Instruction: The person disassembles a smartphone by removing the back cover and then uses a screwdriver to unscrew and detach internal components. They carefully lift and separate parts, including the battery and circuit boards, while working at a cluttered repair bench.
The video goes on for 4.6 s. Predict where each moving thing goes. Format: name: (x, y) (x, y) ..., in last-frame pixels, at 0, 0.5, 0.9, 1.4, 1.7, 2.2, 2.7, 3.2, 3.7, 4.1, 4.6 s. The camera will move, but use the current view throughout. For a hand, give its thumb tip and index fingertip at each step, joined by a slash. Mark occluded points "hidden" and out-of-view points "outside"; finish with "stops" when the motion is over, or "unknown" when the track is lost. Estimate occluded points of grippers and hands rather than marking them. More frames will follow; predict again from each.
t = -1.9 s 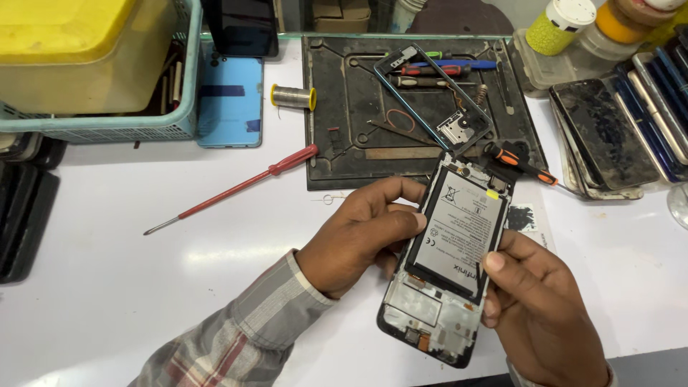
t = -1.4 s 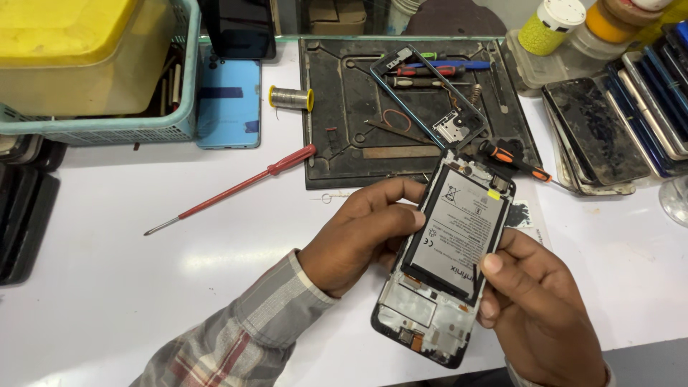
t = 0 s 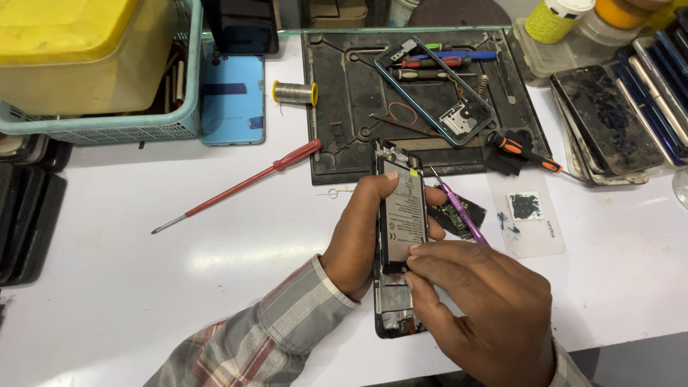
opened smartphone with exposed grey battery: (402, 240) (400, 239) (403, 236) (397, 230) (397, 232) (402, 235) (408, 263) (408, 266) (407, 263) (408, 265) (410, 271)
left hand: (386, 175)/(437, 198) (383, 176)/(436, 197) (381, 175)/(441, 190) (363, 158)/(434, 170) (357, 153)/(430, 165) (360, 152)/(443, 173) (386, 183)/(458, 212) (385, 190)/(454, 219) (385, 186)/(454, 221) (381, 187)/(451, 225) (390, 201)/(447, 240)
right hand: (414, 278)/(418, 260) (411, 278)/(410, 259) (443, 275)/(446, 261) (449, 282)/(455, 265) (407, 300)/(408, 277) (442, 287)/(442, 260) (478, 237)/(491, 201) (463, 237)/(479, 207) (465, 223)/(468, 199) (460, 220)/(479, 189) (461, 226)/(471, 204)

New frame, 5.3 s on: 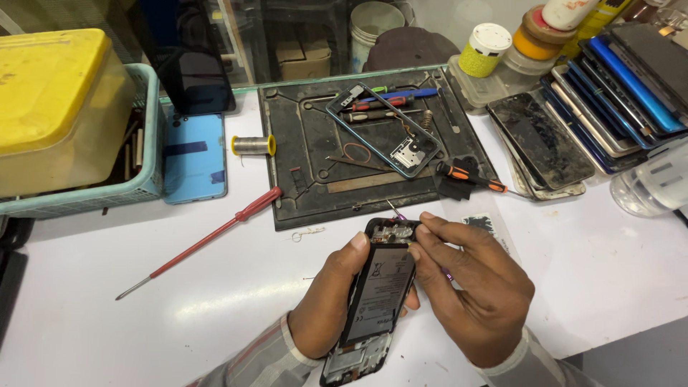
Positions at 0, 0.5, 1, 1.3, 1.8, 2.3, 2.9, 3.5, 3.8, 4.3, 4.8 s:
left hand: (356, 234)/(413, 262) (354, 238)/(411, 262) (349, 240)/(408, 258) (349, 241)/(408, 267) (347, 238)/(407, 272) (348, 238)/(410, 270) (343, 243)/(398, 259) (361, 253)/(410, 280) (358, 245)/(420, 282) (350, 243)/(416, 267) (349, 241)/(419, 259)
right hand: (418, 253)/(424, 230) (414, 257)/(421, 236) (406, 256)/(414, 234) (415, 259)/(421, 236) (412, 258)/(418, 234) (416, 260)/(419, 234) (411, 263)/(419, 239) (416, 267)/(434, 260) (436, 268)/(444, 254) (436, 273)/(443, 255) (474, 258)/(465, 277)

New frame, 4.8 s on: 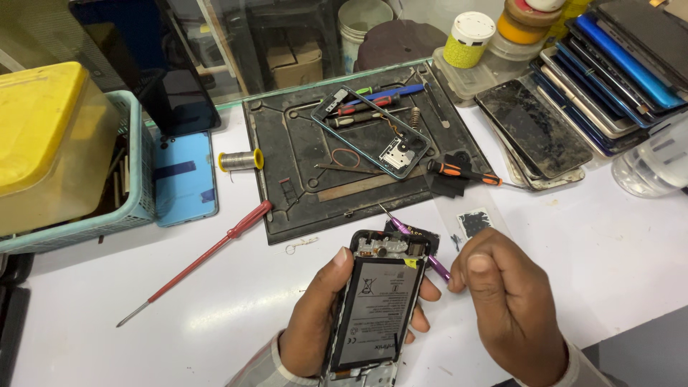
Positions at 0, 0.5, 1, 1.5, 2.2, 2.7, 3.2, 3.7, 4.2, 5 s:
opened smartphone with exposed grey battery: (376, 316) (370, 312) (377, 317) (380, 319) (365, 296) (354, 272) (346, 289) (368, 291) (366, 292) (353, 265)
left hand: (343, 249)/(417, 260) (337, 244)/(411, 270) (345, 248)/(419, 282) (351, 248)/(423, 274) (361, 299)/(393, 239) (412, 316)/(362, 218) (311, 210)/(368, 230) (311, 209)/(383, 221) (303, 207)/(393, 220) (383, 263)/(358, 221)
right hand: (472, 255)/(465, 275) (415, 275)/(423, 252) (425, 271)/(436, 261) (434, 272)/(441, 264) (424, 289)/(428, 279) (435, 269)/(434, 262) (439, 271)/(435, 273) (407, 317)/(417, 298) (446, 292)/(437, 293) (378, 312)/(380, 308)

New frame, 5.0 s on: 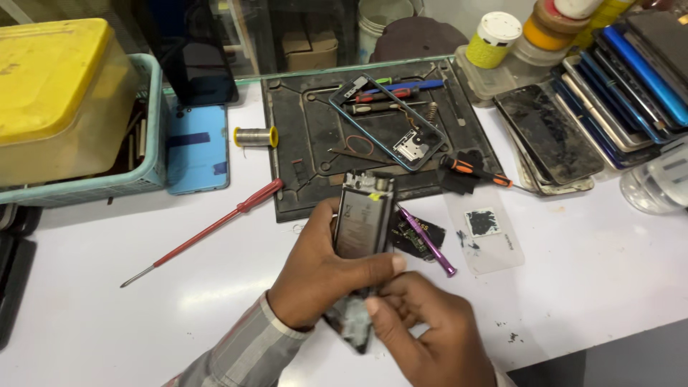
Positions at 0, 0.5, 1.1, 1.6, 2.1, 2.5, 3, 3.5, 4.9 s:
opened smartphone with exposed grey battery: (358, 254) (335, 224) (386, 265) (387, 268) (390, 271) (392, 274) (393, 279) (386, 280) (394, 292)
orange and black screwdriver: (484, 175) (489, 171) (605, 216) (569, 321) (555, 324) (513, 331) (549, 249) (538, 299) (508, 339)
left hand: (388, 254)/(366, 211) (368, 225)/(337, 167) (399, 294)/(380, 200) (403, 300)/(380, 205) (402, 303)/(384, 209) (402, 304)/(387, 214) (403, 310)/(387, 218) (400, 310)/(384, 221) (407, 325)/(391, 229)
right hand: (378, 302)/(380, 298) (501, 179)/(502, 161) (570, 225)/(571, 214) (518, 298)/(539, 279) (501, 300)/(521, 282) (475, 306)/(486, 292) (507, 259)/(505, 242) (477, 289)/(487, 270) (467, 310)/(481, 298)

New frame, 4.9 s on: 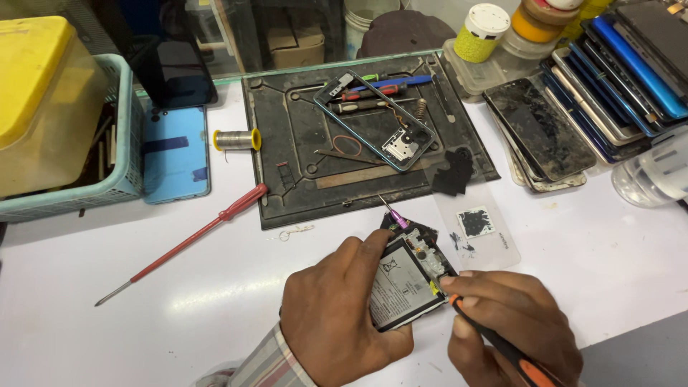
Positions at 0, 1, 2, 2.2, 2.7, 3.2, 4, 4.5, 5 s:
opened smartphone with exposed grey battery: (385, 295) (384, 299) (387, 304) (381, 292) (379, 287) (377, 289) (375, 295) (368, 296) (367, 293)
orange and black screwdriver: (501, 344) (532, 275) (502, 240) (548, 252) (534, 342) (527, 348) (517, 292) (496, 283) (507, 291)
left hand: (399, 328)/(381, 230) (395, 334)/(380, 237) (395, 340)/(382, 243) (394, 329)/(377, 232) (395, 323)/(371, 227) (393, 327)/(371, 230) (381, 335)/(370, 239) (376, 332)/(369, 238) (378, 329)/(367, 236)
right hand: (459, 311)/(473, 299) (488, 282)/(490, 266) (485, 253)/(476, 245) (510, 264)/(503, 249) (485, 321)/(500, 295) (481, 322)/(496, 301) (480, 300)/(477, 288) (474, 290)/(466, 280) (469, 298)/(466, 285)

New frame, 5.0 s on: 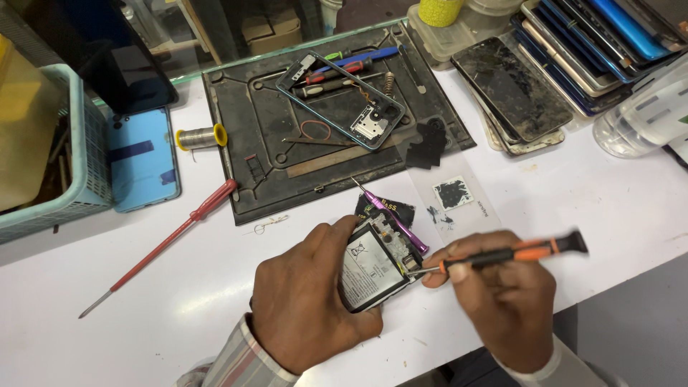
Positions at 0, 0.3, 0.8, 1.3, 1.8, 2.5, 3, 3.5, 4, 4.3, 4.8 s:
opened smartphone with exposed grey battery: (355, 276) (357, 278) (353, 278) (343, 283) (344, 291) (340, 284) (335, 282) (341, 280) (348, 262) (348, 258) (385, 280)
orange and black screwdriver: (496, 258) (488, 243) (472, 243) (446, 263) (438, 284) (420, 287) (421, 287) (464, 283) (469, 235) (445, 241) (473, 220)
left hand: (369, 310)/(350, 219) (368, 312)/(350, 220) (359, 319)/(351, 223) (361, 325)/(348, 236) (358, 332)/(351, 240) (358, 327)/(357, 234) (356, 323)/(350, 232) (357, 322)/(358, 227) (376, 303)/(355, 212) (383, 294)/(351, 207) (351, 249)/(375, 242)
right hand: (459, 269)/(455, 257) (458, 257)/(449, 249) (475, 255)/(484, 226) (467, 279)/(443, 261) (440, 301)/(448, 284) (439, 298)/(429, 277) (421, 297)/(424, 280) (460, 294)/(451, 278) (452, 249)/(446, 229) (421, 249)/(416, 258) (450, 197)/(436, 217)

